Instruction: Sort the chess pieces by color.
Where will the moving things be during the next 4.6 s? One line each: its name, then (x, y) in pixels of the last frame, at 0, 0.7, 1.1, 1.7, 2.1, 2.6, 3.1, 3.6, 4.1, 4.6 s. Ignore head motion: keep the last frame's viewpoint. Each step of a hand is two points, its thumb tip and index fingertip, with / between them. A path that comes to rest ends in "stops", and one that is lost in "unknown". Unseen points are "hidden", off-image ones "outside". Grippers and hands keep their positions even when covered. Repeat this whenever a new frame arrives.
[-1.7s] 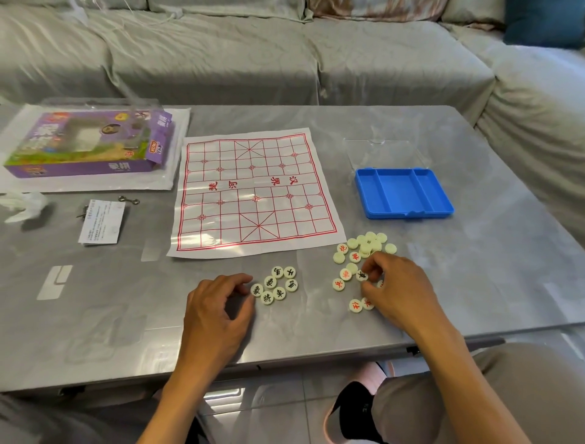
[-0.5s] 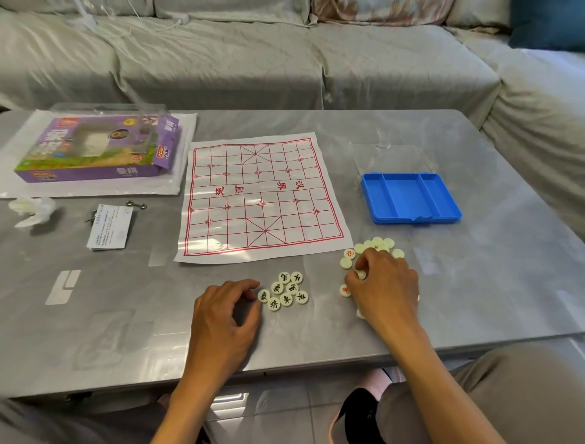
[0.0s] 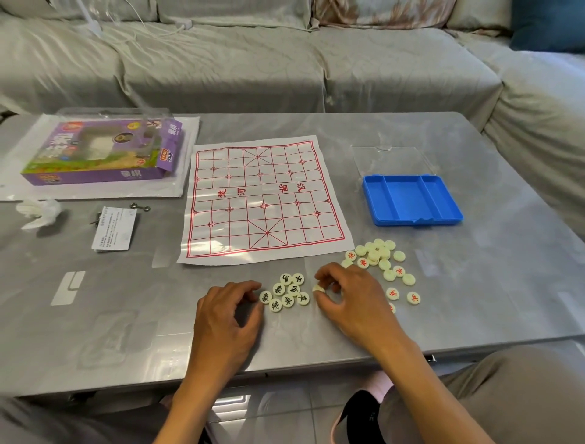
round piece with red character: (318, 289) (306, 294) (327, 295) (350, 300) stops
right hand: (313, 286)/(314, 275) (311, 281)/(309, 274) (327, 291)/(330, 283) (368, 263)/(364, 248) (421, 267)/(414, 263) (410, 278)/(410, 275) (389, 280)/(399, 280) (400, 292)/(406, 276) (397, 290)/(404, 278) (388, 265)/(392, 263)

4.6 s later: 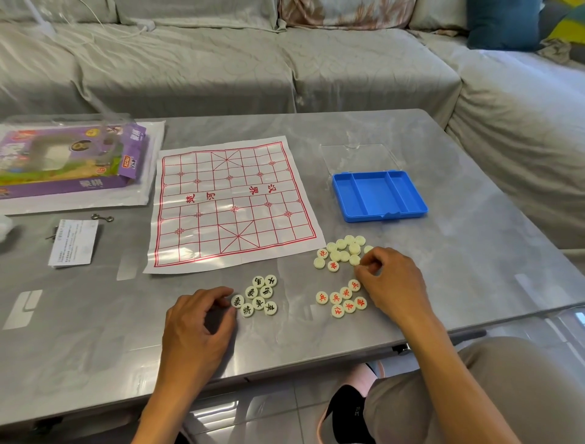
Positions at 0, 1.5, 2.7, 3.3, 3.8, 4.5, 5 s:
round piece with black character: (360, 269) (283, 291) (273, 298) stops
round piece with black character: (355, 260) (355, 260) (355, 264) (285, 287) (279, 287) stops
right hand: (358, 261)/(362, 259) (282, 278)/(279, 278) (361, 255)/(357, 253) (275, 285)/(289, 282) (332, 262)/(329, 249) (340, 268)/(341, 270) (334, 266)/(337, 259)

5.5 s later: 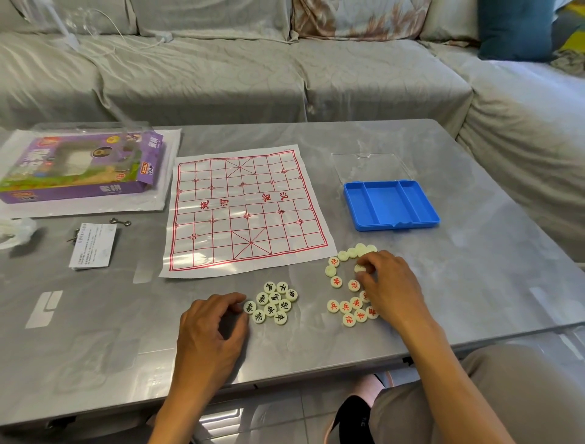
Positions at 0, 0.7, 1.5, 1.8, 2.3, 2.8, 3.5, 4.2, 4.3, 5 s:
round piece with red character: (360, 268) (365, 273) hidden hidden (344, 276) stops
round piece with red character: hidden hidden hidden hidden (381, 259) (379, 263) (376, 262) (357, 275) stops
right hand: (360, 264)/(359, 259) (364, 259)/(368, 258) (336, 264)/(333, 259) (325, 269)/(325, 267) (379, 254)/(381, 241) (371, 261)/(379, 250) (369, 262)/(371, 254) (351, 267)/(354, 259) (358, 265)/(357, 255) (380, 257)/(375, 254)

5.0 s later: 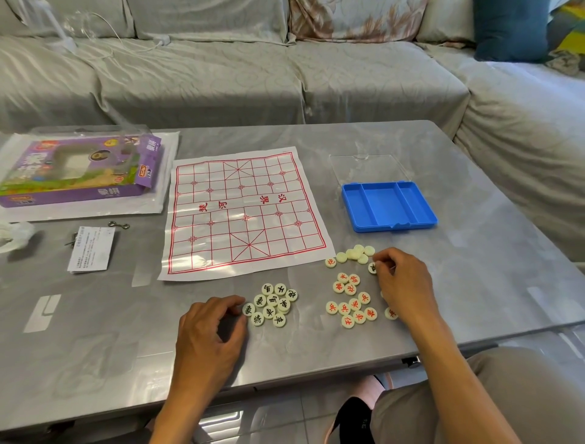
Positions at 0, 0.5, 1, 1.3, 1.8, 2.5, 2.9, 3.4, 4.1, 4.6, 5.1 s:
round piece with black character: (374, 267) (372, 271) (367, 271) (298, 309) hidden hidden hidden hidden (297, 312) stops
round piece with black character: hidden hidden hidden (368, 251) (368, 251) (368, 251) (368, 251) (368, 251) (369, 250) (374, 261) (291, 295)
right hand: (378, 258)/(374, 255) (359, 261)/(368, 255) (348, 270)/(352, 258) (284, 305)/(283, 291) (275, 307)/(270, 302) (280, 300)/(277, 296) (277, 305)/(277, 300) (275, 303)/(272, 289) (369, 258)/(360, 243) (377, 252)/(370, 251) (293, 290)/(286, 288)

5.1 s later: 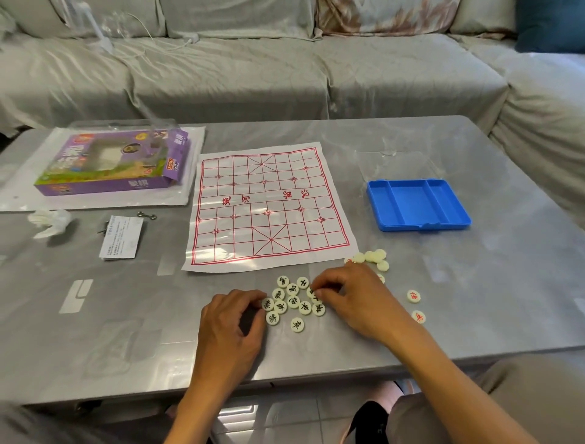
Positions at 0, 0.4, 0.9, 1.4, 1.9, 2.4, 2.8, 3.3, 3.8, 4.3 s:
round piece with black character: (382, 265) (383, 264) (381, 263) (392, 269) (343, 274) (322, 281) stops
round piece with red character: hidden hidden hidden hidden hidden hidden (371, 261) (388, 265) (395, 259) hidden
right hand: (315, 287)/(307, 285) (378, 257)/(385, 256) (374, 259)/(383, 258) (383, 275)/(385, 259) (331, 276)/(342, 271) (370, 259)/(367, 244) (384, 252)/(378, 238) (378, 264)/(380, 241) (399, 250)/(395, 248) (378, 257)/(374, 241)

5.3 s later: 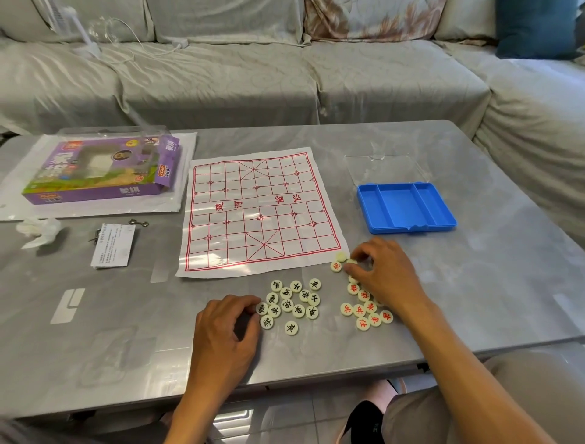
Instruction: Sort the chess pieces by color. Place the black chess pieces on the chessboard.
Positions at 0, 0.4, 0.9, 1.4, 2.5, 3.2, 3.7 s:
round piece with black character: (352, 263) (367, 255) (366, 259) (329, 295) (329, 295) (329, 295) hidden
round pale chess piece: (341, 256) (341, 256) (341, 256) (341, 257) (364, 273) hidden hidden
left hand: (260, 313)/(261, 302) (261, 314)/(261, 302) (261, 314)/(261, 302) (260, 313)/(261, 302) (254, 311)/(258, 302) (252, 286)/(245, 259) (249, 299)/(239, 257)
right hand: (344, 259)/(351, 252) (372, 245)/(372, 248) (353, 254)/(359, 245) (340, 258)/(332, 247) (358, 257)/(359, 250) (318, 254)/(316, 245) (305, 260)/(302, 257)

